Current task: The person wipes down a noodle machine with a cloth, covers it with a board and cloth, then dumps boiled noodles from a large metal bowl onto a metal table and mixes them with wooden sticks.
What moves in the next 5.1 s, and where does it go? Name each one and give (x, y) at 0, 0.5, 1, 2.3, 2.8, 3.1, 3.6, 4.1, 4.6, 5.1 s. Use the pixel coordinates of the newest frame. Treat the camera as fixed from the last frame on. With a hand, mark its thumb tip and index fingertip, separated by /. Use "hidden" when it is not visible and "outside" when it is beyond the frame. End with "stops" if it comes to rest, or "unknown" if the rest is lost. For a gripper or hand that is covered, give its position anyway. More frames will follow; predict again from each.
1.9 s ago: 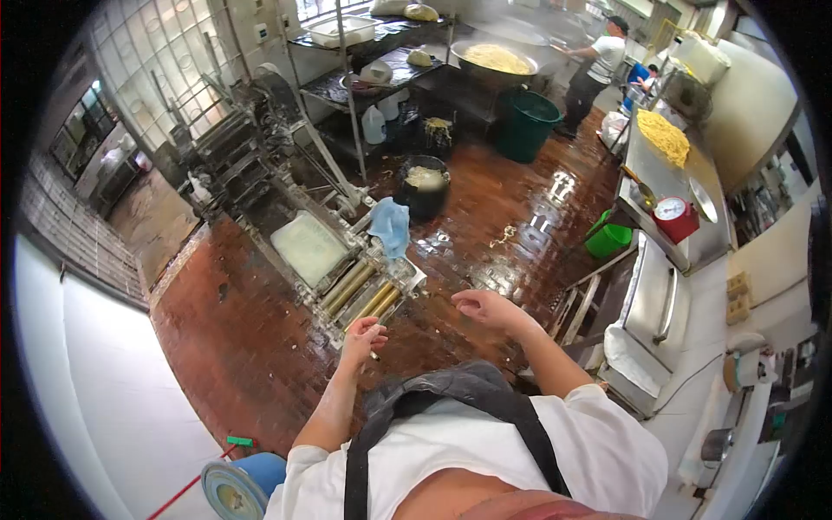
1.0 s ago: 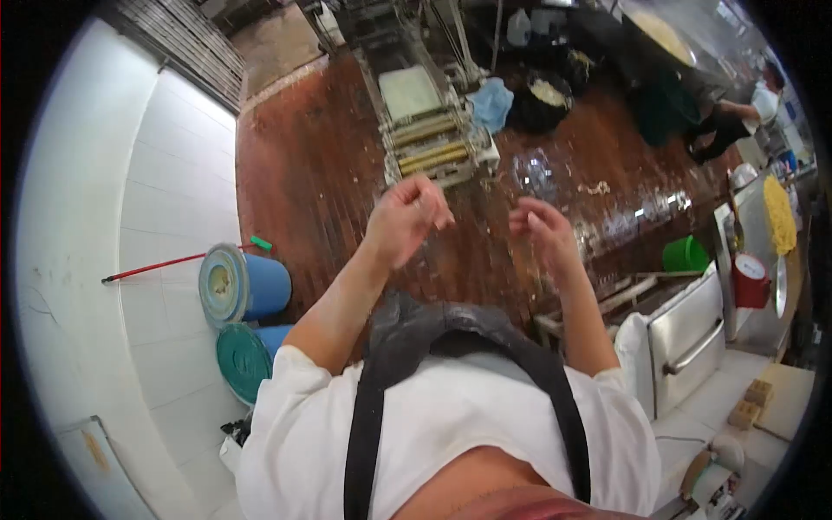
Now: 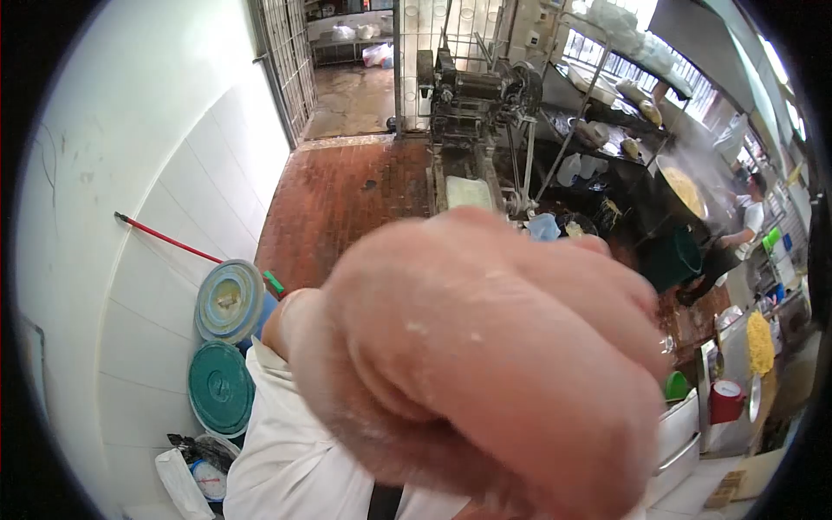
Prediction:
black smartphone: hidden hidden hidden hidden hidden hidden (435, 348) (680, 513) outside outside
left hand: outside/(499, 469) (345, 403)/(339, 404) (352, 401)/(350, 403) (367, 382)/(367, 381) (367, 372)/(368, 372) (372, 364)/(373, 364) (418, 335)/(422, 339) (644, 472)/(651, 469) (566, 417)/(564, 412) (555, 388)/(555, 382)
right hand: (516, 322)/(509, 310) (520, 434)/(519, 434) (513, 444)/(514, 442) (506, 378)/(506, 364) (515, 404)/(516, 392) (519, 410)/(522, 398) (505, 404)/(515, 392) outside outside (572, 416)/(581, 396)

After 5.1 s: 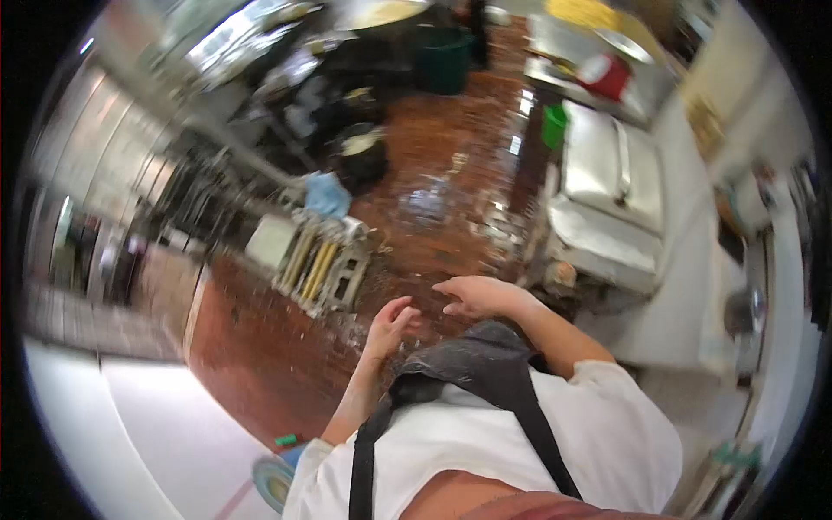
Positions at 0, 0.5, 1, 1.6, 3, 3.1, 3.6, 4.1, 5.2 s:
left hand: (410, 310)/(411, 300) (330, 362)/(332, 349) (399, 351)/(404, 336) (355, 357)/(359, 340) (330, 359)/(333, 353) (330, 359)/(333, 353) (333, 360)/(336, 355) (334, 357)/(337, 352) (332, 354)/(334, 348)
right hand: (449, 310)/(436, 286) (391, 345)/(375, 322) (453, 350)/(443, 323) (404, 343)/(392, 326) (359, 361)/(348, 348) stops

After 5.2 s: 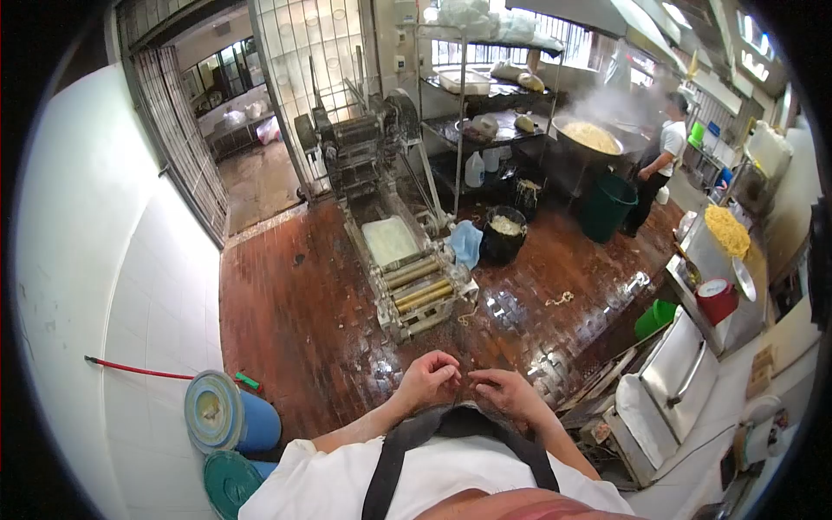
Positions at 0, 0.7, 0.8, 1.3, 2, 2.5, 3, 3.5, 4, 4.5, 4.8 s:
left hand: (453, 367)/(456, 365) (454, 368)/(457, 366) (453, 368)/(456, 366) (454, 372)/(457, 369) (459, 375)/(462, 374) (461, 375)/(465, 373) (465, 380)/(467, 377) stops
right hand: (479, 387)/(473, 374) (476, 389)/(472, 375) (476, 389)/(471, 376) (476, 394)/(471, 380) (479, 398)/(474, 386) (482, 397)/(476, 384) (482, 403)/(477, 389) (484, 405)/(479, 393) (482, 409)/(477, 396) stops

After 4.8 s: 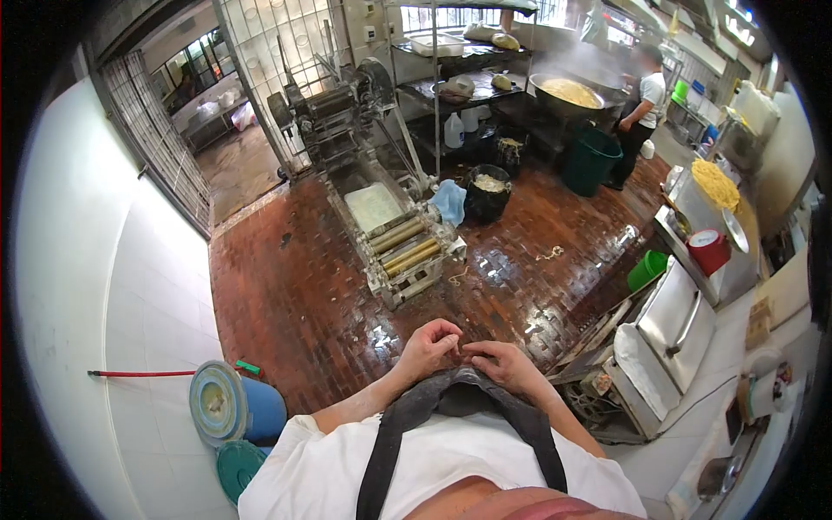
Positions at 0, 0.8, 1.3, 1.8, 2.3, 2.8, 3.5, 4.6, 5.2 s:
right hand: (474, 362)/(468, 349) (465, 364)/(460, 353) (468, 362)/(463, 350) (469, 363)/(463, 351) (469, 363)/(461, 351) (471, 361)/(464, 350) (471, 359)/(464, 349) (472, 355)/(465, 346) (603, 310)/(646, 312)

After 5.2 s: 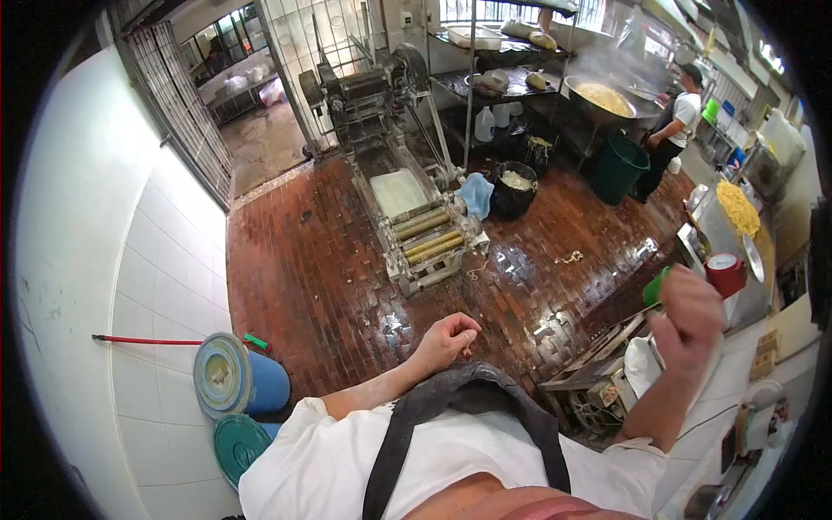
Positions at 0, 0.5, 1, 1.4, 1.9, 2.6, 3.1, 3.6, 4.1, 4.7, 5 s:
left hand: (474, 331)/(476, 330) (470, 334)/(473, 332) (469, 336)/(472, 334) (471, 335)/(473, 334) (474, 336)/(476, 334) (465, 340)/(468, 339) (479, 336)/(482, 335) (496, 332)/(499, 331) (639, 319)/(681, 294) (660, 364)/(726, 287) (674, 377)/(715, 296)
right hand: (639, 325)/(675, 331) (718, 258)/(719, 254) (606, 311)/(605, 320) (711, 229)/(705, 239) (748, 326)/(749, 341) (604, 320)/(605, 325) (791, 364)/(783, 357) unknown

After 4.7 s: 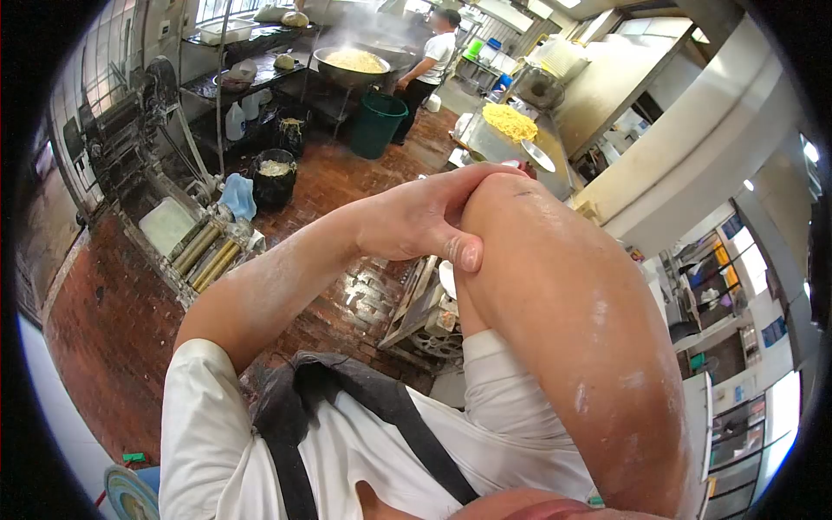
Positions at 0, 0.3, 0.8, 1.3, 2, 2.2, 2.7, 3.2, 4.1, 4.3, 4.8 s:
left hand: (485, 263)/(522, 173) (507, 269)/(513, 184) (505, 297)/(516, 214) (464, 242)/(464, 208) (308, 321)/(306, 314) (343, 294)/(339, 286) (328, 279)/(325, 270) (260, 263)/(261, 257) (267, 217)/(264, 214) (290, 196)/(286, 195) (301, 195)/(295, 195)
right hand: (711, 282)/(692, 271) (713, 294)/(695, 282) (713, 294)/(698, 280) (714, 284)/(701, 270) (409, 324)/(407, 315) (417, 277)/(414, 264) (400, 279)/(393, 266) (330, 250)/(325, 238) (302, 190)/(289, 179) (321, 169)/(310, 162) (327, 169)/(316, 165)

